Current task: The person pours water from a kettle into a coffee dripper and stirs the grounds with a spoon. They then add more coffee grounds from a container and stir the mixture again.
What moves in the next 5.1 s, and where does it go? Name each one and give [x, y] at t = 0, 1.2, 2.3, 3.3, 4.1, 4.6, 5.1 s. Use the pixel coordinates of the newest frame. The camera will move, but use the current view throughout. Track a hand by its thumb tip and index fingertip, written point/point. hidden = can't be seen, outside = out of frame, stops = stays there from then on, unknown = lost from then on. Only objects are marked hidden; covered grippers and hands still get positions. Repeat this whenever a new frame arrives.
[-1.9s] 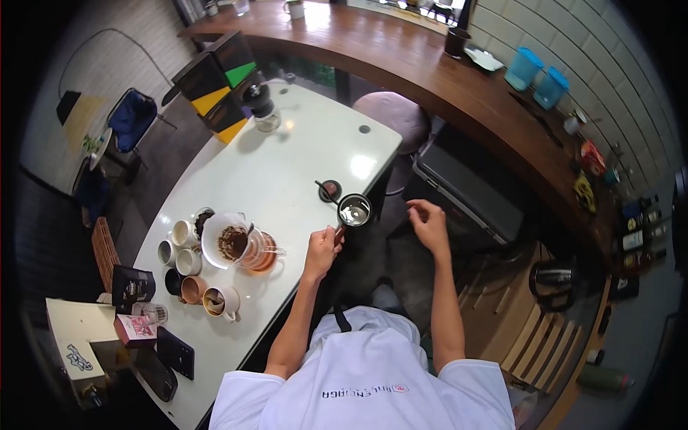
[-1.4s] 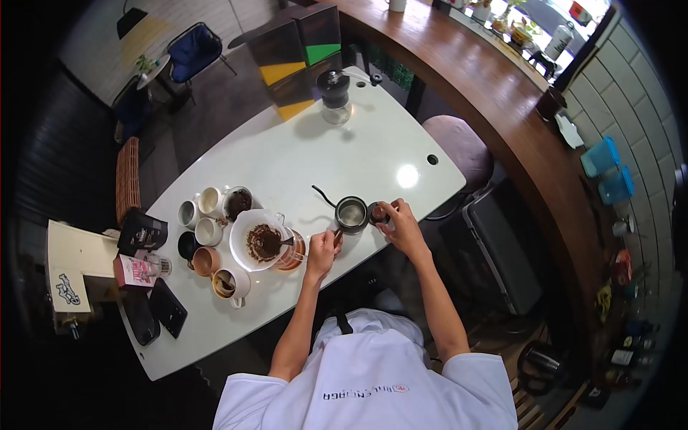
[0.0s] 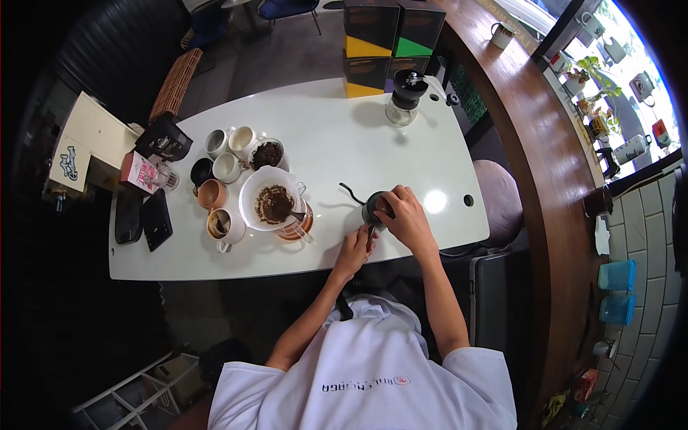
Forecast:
black gooseneck kettle: [375, 211] [382, 212] [380, 166] [342, 166] [360, 164] [343, 152] [319, 150]
black kettle lid with wooden knob: [381, 205] [387, 203] [401, 157] [365, 155] [382, 156] [363, 143] [340, 140]
left hand: [363, 224]/[375, 240] [298, 251]/[308, 254] [284, 231]/[253, 189] [289, 229]/[272, 186] [291, 229]/[279, 191] [294, 226]/[284, 193] [296, 228]/[284, 196]
right hand: [378, 213]/[382, 197] [384, 236]/[398, 200] [396, 199]/[406, 148] [359, 210]/[350, 143] [371, 214]/[369, 145] [358, 200]/[347, 130] [340, 198]/[319, 128]

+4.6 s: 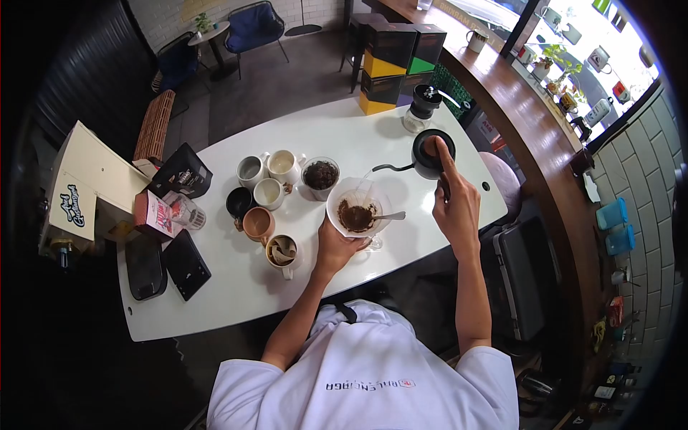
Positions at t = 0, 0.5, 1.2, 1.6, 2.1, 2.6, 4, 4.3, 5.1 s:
black gooseneck kettle: [432, 155] [415, 154] [426, 180] [450, 180] [452, 165] [448, 155] [442, 158] [444, 147] [419, 139]
black kettle lid with wooden knob: [433, 147] [416, 147] [426, 175] [449, 175] [451, 160] [446, 150] [439, 154] [441, 144] [414, 142]
right hand: [443, 192]/[443, 136] [431, 193]/[424, 135] [444, 222]/[433, 164] [464, 220]/[456, 166] [467, 205]/[457, 151] [462, 194]/[450, 142] [459, 203]/[444, 147] [461, 194]/[447, 138] [448, 180]/[418, 136]

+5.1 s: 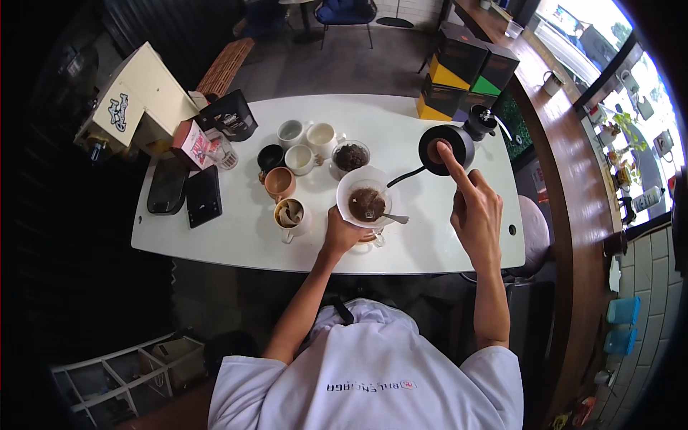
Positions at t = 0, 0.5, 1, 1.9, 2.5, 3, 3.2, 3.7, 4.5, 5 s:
black gooseneck kettle: [446, 149] [448, 147] [446, 157] [443, 159] [443, 162] [443, 163] [442, 166] [440, 179] [455, 204] [442, 207]
black kettle lid with wooden knob: [440, 150] [442, 148] [440, 157] [436, 161] [436, 163] [437, 165] [438, 166] [451, 168] [460, 197] [448, 199]
right hand: [465, 202]/[442, 145] [470, 197]/[447, 141] [461, 207]/[444, 152] [456, 208]/[438, 158] [457, 211]/[438, 160] [456, 212]/[440, 161] [455, 212]/[440, 162] [454, 206]/[460, 161] [456, 225]/[468, 191] [439, 227]/[457, 196]

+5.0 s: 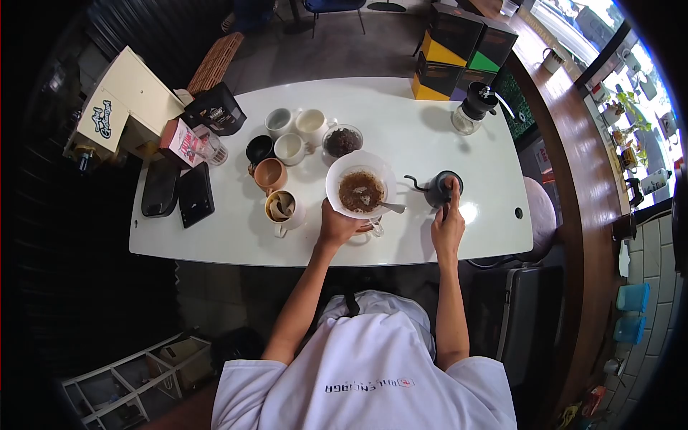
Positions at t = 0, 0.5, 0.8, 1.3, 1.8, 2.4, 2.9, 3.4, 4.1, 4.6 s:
right hand: [442, 212]/[459, 178] [430, 198]/[426, 201] [393, 206]/[405, 222] [394, 200]/[401, 211] [396, 200]/[404, 209] [396, 196]/[394, 191] stops

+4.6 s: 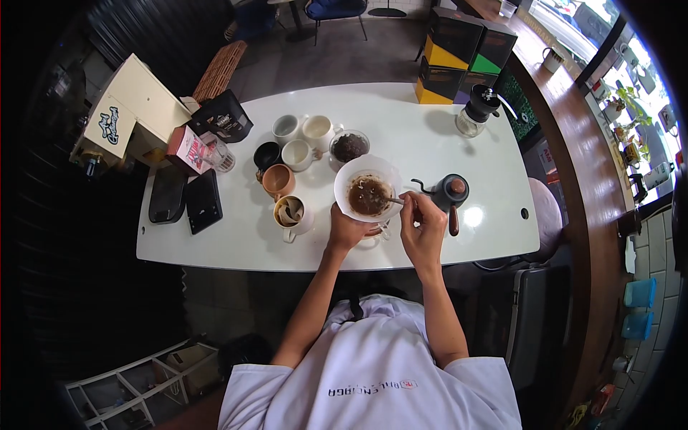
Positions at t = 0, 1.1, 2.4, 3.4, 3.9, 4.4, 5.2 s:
metal spoon: [393, 200] [391, 198] [392, 196] [393, 198] [392, 198] [395, 196] [386, 173]
right hand: [404, 200]/[404, 198] [406, 190]/[404, 192] [407, 190]/[405, 191] [403, 189]/[400, 192] [405, 189]/[403, 192] [407, 192]/[402, 192] [411, 186]/[404, 178]

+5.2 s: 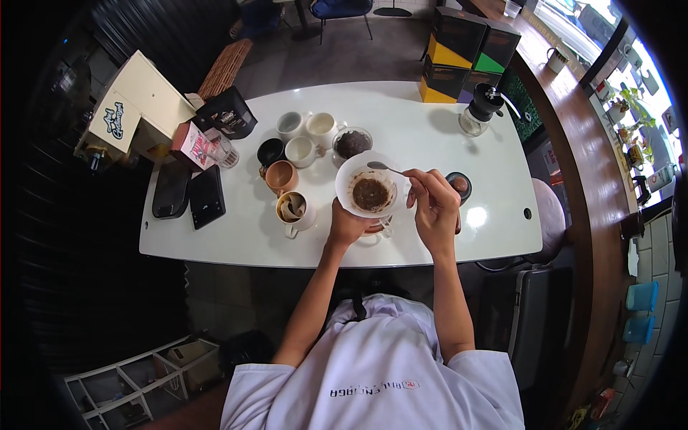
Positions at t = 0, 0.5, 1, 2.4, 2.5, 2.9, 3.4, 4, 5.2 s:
coffee dripper with white paper filter: [370, 186] [369, 186] [370, 185] [383, 189] stops
metal spoon: [388, 169] [388, 174] [387, 176] [395, 185] [394, 189] [391, 187] [390, 192] [387, 200] [373, 209]
right hand: [412, 182]/[405, 174] [411, 191]/[403, 178] [413, 190]/[405, 182] [422, 199]/[415, 194] [424, 205]/[417, 199] [417, 207]/[410, 199] [412, 214]/[406, 203] [408, 217]/[401, 207] [396, 227]/[387, 219]

